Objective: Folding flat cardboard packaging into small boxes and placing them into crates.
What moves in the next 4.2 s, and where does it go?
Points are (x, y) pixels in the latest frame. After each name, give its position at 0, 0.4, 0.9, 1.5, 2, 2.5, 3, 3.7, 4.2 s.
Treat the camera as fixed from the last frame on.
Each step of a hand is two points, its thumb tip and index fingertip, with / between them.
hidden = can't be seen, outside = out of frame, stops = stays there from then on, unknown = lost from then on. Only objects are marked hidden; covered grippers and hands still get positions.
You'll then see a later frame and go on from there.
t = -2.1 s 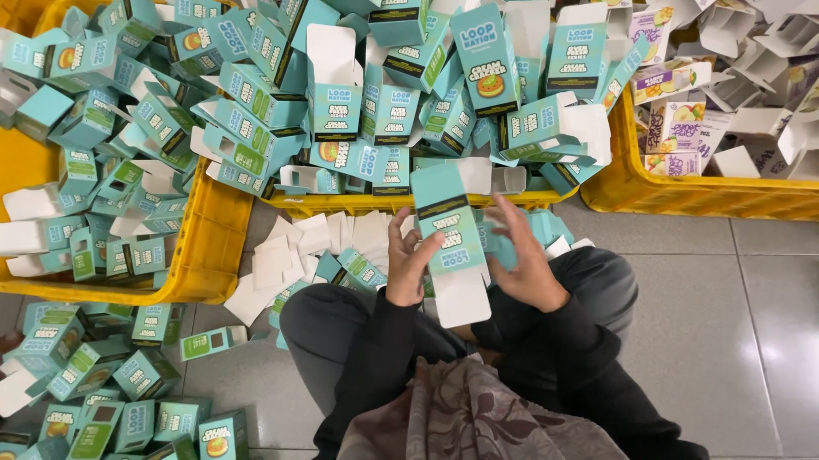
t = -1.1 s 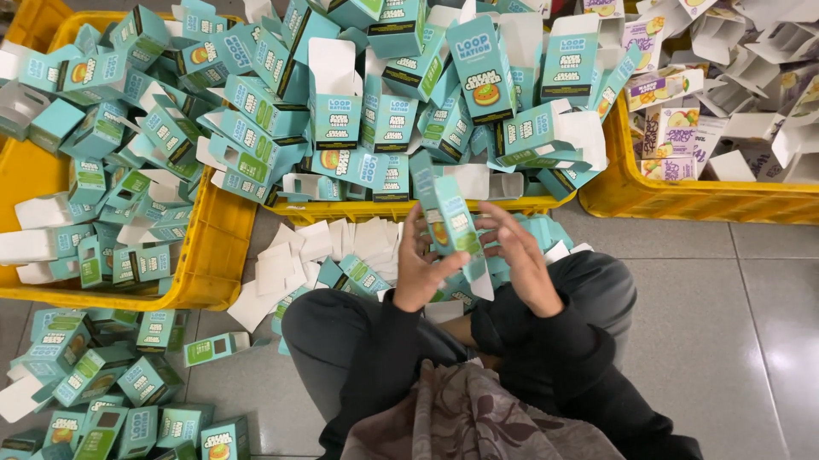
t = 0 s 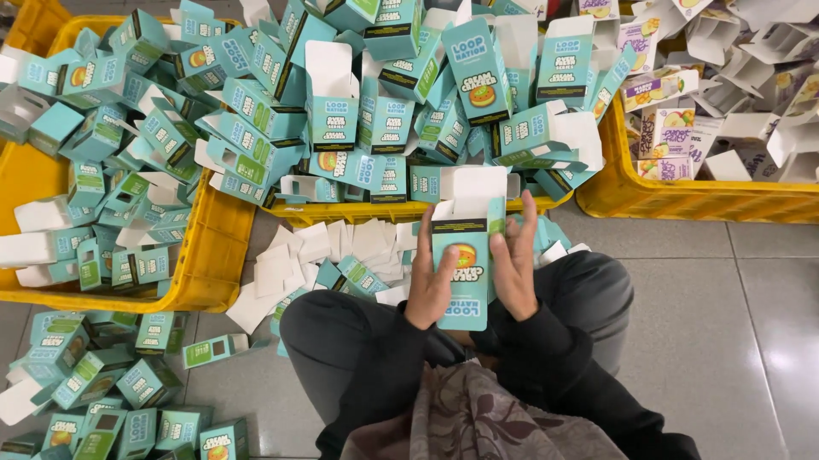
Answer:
teal cream cracker box: (461, 262) (465, 276) (463, 287) (472, 266) (466, 266) (468, 269) (490, 230) (509, 170) (531, 37)
left hand: (454, 251)/(432, 208) (438, 252)/(456, 231) (438, 250)/(451, 246) (492, 293)/(423, 222) (488, 295)/(413, 224) (486, 297)/(418, 221) (461, 327)/(391, 209) (460, 272)/(399, 219) (406, 254)/(386, 231)
right hand: (501, 235)/(525, 194) (485, 242)/(469, 240) (472, 248)/(500, 215) (485, 226)/(478, 221) (486, 232)/(463, 220) (472, 252)/(457, 232) (543, 224)/(543, 177) (480, 218)/(544, 154) (503, 80)/(572, 17)

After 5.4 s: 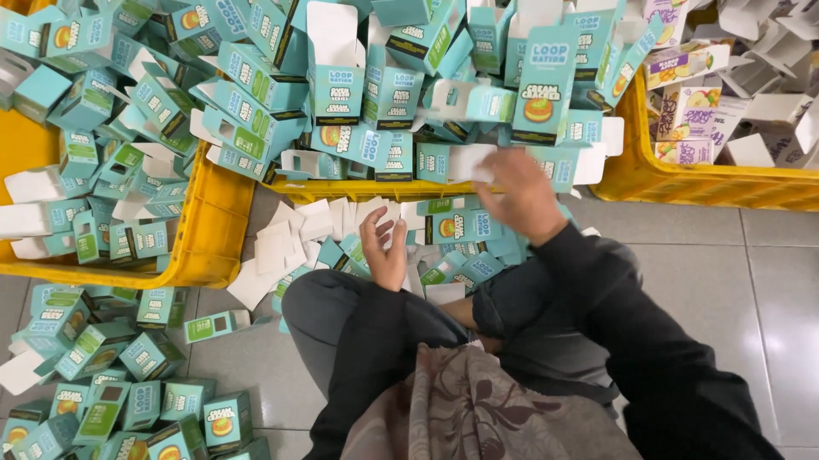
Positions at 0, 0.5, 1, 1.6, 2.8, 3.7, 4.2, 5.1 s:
teal cream cracker box: (461, 226) (461, 226) (461, 226) (468, 232) (425, 234) (452, 294) (470, 311) (476, 291)
teal box with open white flap: (473, 102) (472, 138) (487, 94) (481, 113) stops
left hand: (400, 221)/(385, 208) (440, 171)/(416, 178) (491, 140)/(439, 102) (473, 166)/(429, 112) (428, 215)/(432, 247) (465, 271)/(446, 236) (468, 267)/(440, 213) (500, 293)/(426, 205)
right hand: (475, 181)/(479, 166) (487, 178)/(508, 132) (491, 183)/(499, 149) (471, 238)/(460, 228) (437, 268)/(466, 205) (488, 252)/(490, 205) (481, 248)/(476, 214) (474, 247)/(475, 214)

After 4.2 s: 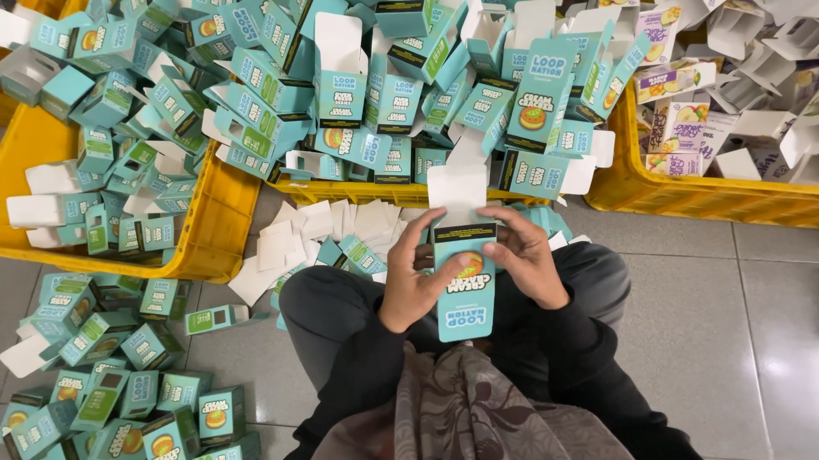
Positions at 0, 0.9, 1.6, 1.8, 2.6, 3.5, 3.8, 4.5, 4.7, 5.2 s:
teal cream cracker box: (465, 271) (459, 263) (474, 274) (474, 275) (470, 266) (461, 159) (520, 25) (521, 32) stops
left hand: (469, 262)/(443, 210) (500, 288)/(429, 202) (483, 299)/(443, 219) (482, 299)/(443, 220) (477, 300)/(440, 217) (442, 261)/(386, 193) (365, 230)/(362, 208) (339, 223)/(339, 210) stops
right hand: (482, 245)/(478, 213) (476, 244)/(477, 212) (485, 244)/(479, 228) (482, 247)/(479, 230) (473, 266)/(456, 222) (472, 205)/(488, 188) (519, 55)/(550, 46) (519, 60)/(540, 36) (520, 60)/(550, 39) (448, 241)/(437, 230)

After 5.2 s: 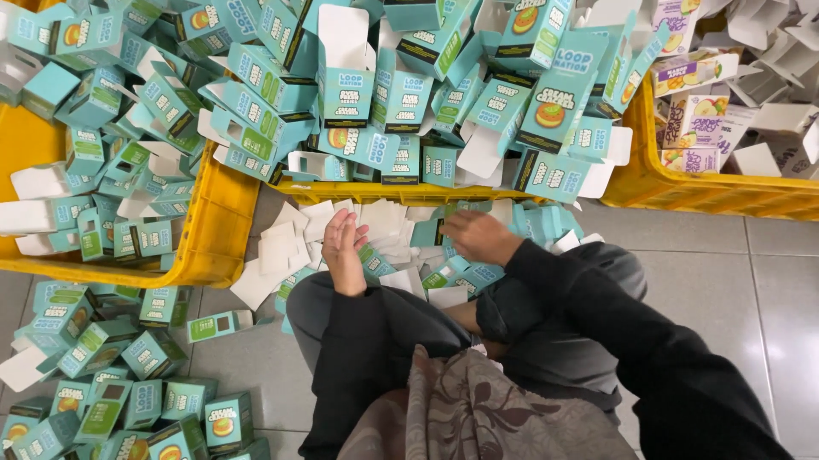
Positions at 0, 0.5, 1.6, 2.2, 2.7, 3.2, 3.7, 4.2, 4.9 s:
teal cream cracker box: (442, 230) (461, 222) (473, 258) (483, 297) (478, 292) (476, 266) (481, 265) (478, 262) (520, 159)
left hand: (349, 222)/(343, 211) (376, 230)/(358, 214) (458, 243)/(403, 211) (467, 258)/(472, 232) (465, 263)/(456, 224) (489, 285)/(445, 215) (497, 283)/(458, 215) (495, 276)/(448, 212) (454, 283)/(374, 213)
right hand: (455, 239)/(443, 229) (483, 230)/(469, 227) (489, 266)/(486, 235) (494, 259)/(492, 248) (486, 262)/(501, 256) (488, 255)/(488, 242) (493, 238)/(489, 225) (479, 255)/(467, 233) (554, 185)/(573, 118)

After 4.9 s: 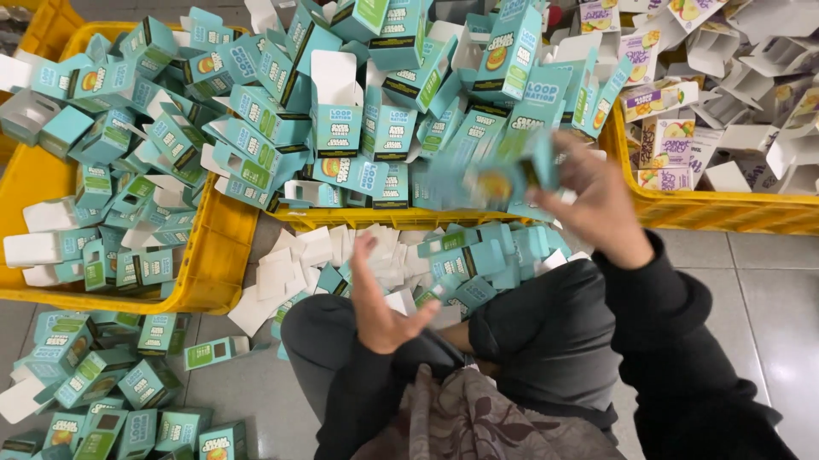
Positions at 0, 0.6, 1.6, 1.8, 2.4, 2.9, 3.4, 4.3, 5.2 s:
teal cream cracker box: (496, 179) (489, 17) (465, 45) stops
teal cream cracker box: (467, 262) (467, 262) (456, 257) (455, 246) (451, 251) (429, 271) (462, 267) (465, 282) (463, 304)
left hand: (443, 299)/(364, 233) (379, 258)/(367, 239) (379, 247)/(375, 235) (381, 249)/(372, 236) (460, 283)/(359, 247) (434, 290)/(425, 236) (439, 235)/(444, 250) (457, 264)/(415, 217) (456, 274)/(447, 253)
right hand: (532, 203)/(546, 141) (466, 45)/outside (472, 274)/(472, 233) (482, 261)/(470, 229) (495, 268)/(503, 261) (456, 305)/(470, 293) (475, 280)/(469, 249) (481, 256)/(480, 207) (471, 262)/(483, 265)

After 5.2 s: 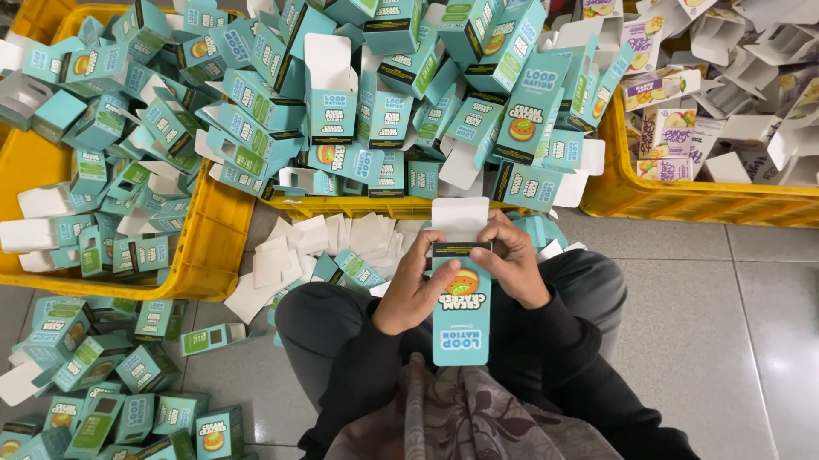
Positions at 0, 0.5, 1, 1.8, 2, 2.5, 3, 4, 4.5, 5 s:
teal cream cracker box: (461, 291) (449, 274) (455, 271) (453, 269) (454, 275) (456, 276) (454, 273) (483, 14) (442, 19) hidden
left hand: (454, 262)/(446, 242) (476, 290)/(431, 221) (479, 292)/(418, 216) (475, 291)/(404, 210) (475, 295)/(408, 212) (475, 301)/(417, 214) (479, 296)/(404, 213) (374, 243)/(361, 221) (351, 239)/(355, 223) (354, 234)/(355, 223)
right hand: (470, 251)/(482, 255) (463, 245)/(488, 222) (477, 231)/(469, 224) (468, 249)/(461, 229) (467, 257)/(460, 237) (468, 254)/(447, 243) (470, 256)/(456, 220) outside (437, 180)/(442, 179) (469, 251)/(467, 226)

